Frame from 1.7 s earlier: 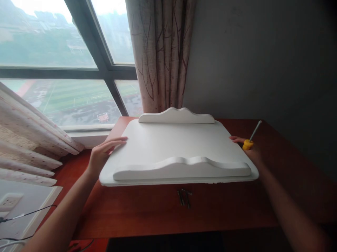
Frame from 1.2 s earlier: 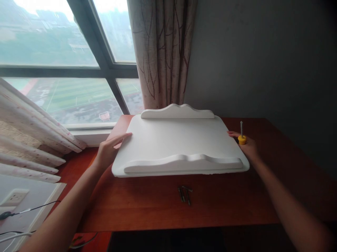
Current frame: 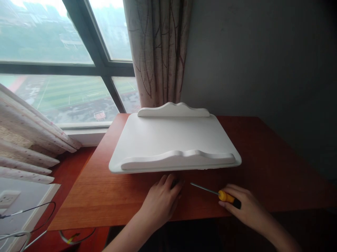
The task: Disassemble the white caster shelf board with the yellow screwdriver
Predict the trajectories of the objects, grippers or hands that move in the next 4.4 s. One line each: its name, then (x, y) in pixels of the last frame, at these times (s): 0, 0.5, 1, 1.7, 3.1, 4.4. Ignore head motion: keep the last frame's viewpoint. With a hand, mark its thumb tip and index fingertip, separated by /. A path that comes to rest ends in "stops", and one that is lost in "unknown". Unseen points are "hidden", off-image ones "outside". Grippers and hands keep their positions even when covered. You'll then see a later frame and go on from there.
yellow and black screwdriver: (223, 196) (220, 194) (215, 194) (193, 189) (185, 184) (185, 184)
bunch of dark screws: (178, 187) (173, 185) (168, 184) (146, 186) stops
left hand: (177, 194)/(182, 186) (176, 193)/(179, 189) (170, 193)/(172, 191) (145, 190)/(151, 187) (127, 168)/(128, 159) (121, 166)/(123, 159)
right hand: (220, 199)/(219, 199) (218, 198)/(216, 195) (216, 198)/(212, 194) (199, 191)/(192, 188) (248, 166)/(244, 159) (226, 165)/(226, 157)

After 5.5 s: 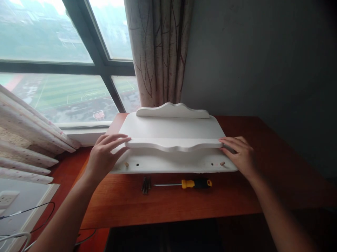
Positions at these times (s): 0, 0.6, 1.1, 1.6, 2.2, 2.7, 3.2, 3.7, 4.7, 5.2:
white shelf board: (173, 134) (173, 134) (173, 134) (173, 134) (173, 134) (173, 134) (173, 134) (173, 134) (151, 127) (147, 125)
white scalloped rail: (174, 145) (175, 149) (145, 135) stops
white scalloped rail: (173, 111) (173, 111) (173, 111) (173, 111) (170, 106) (173, 115) (150, 112) stops
left hand: (129, 145)/(131, 140) (125, 150)/(129, 143) (136, 116)/(134, 110) (142, 115)/(141, 111) (137, 109)/(135, 105) (140, 118)/(140, 114) (133, 122)/(135, 117) (116, 141)/(115, 134) (98, 136)/(97, 130) (92, 135)/(91, 132)
right hand: (222, 146)/(217, 141) (224, 152)/(218, 145) (215, 120)/(215, 116) (206, 116)/(206, 112) (207, 110)/(207, 107) (210, 121)/(210, 118) (219, 124)/(214, 121) (234, 148)/(232, 143) (207, 139)/(204, 135) (202, 137)/(200, 133)

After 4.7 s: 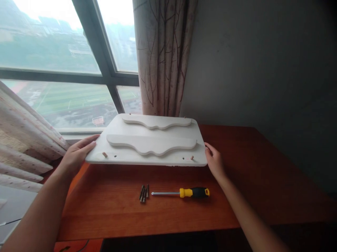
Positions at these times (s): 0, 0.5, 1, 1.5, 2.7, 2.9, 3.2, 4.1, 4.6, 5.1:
yellow and black screwdriver: (183, 193) (183, 193) (183, 193) (182, 193) (154, 173) stops
bunch of dark screws: (144, 194) (144, 194) (144, 194) (146, 193) (122, 172) stops
left hand: (101, 141)/(100, 136) (96, 141)/(94, 138) (125, 188)/(126, 178) (145, 198)/(150, 191) (125, 179)/(128, 168) (139, 193)/(147, 186) (174, 210)/(175, 221) (174, 208)/(174, 218) stops
right hand: (206, 148)/(203, 143) (201, 145)/(199, 141) (202, 194)/(196, 185) (195, 197)/(186, 191) (171, 179)/(167, 168) (184, 189)/(177, 180) (184, 205)/(185, 217) (184, 205)/(183, 214) stops

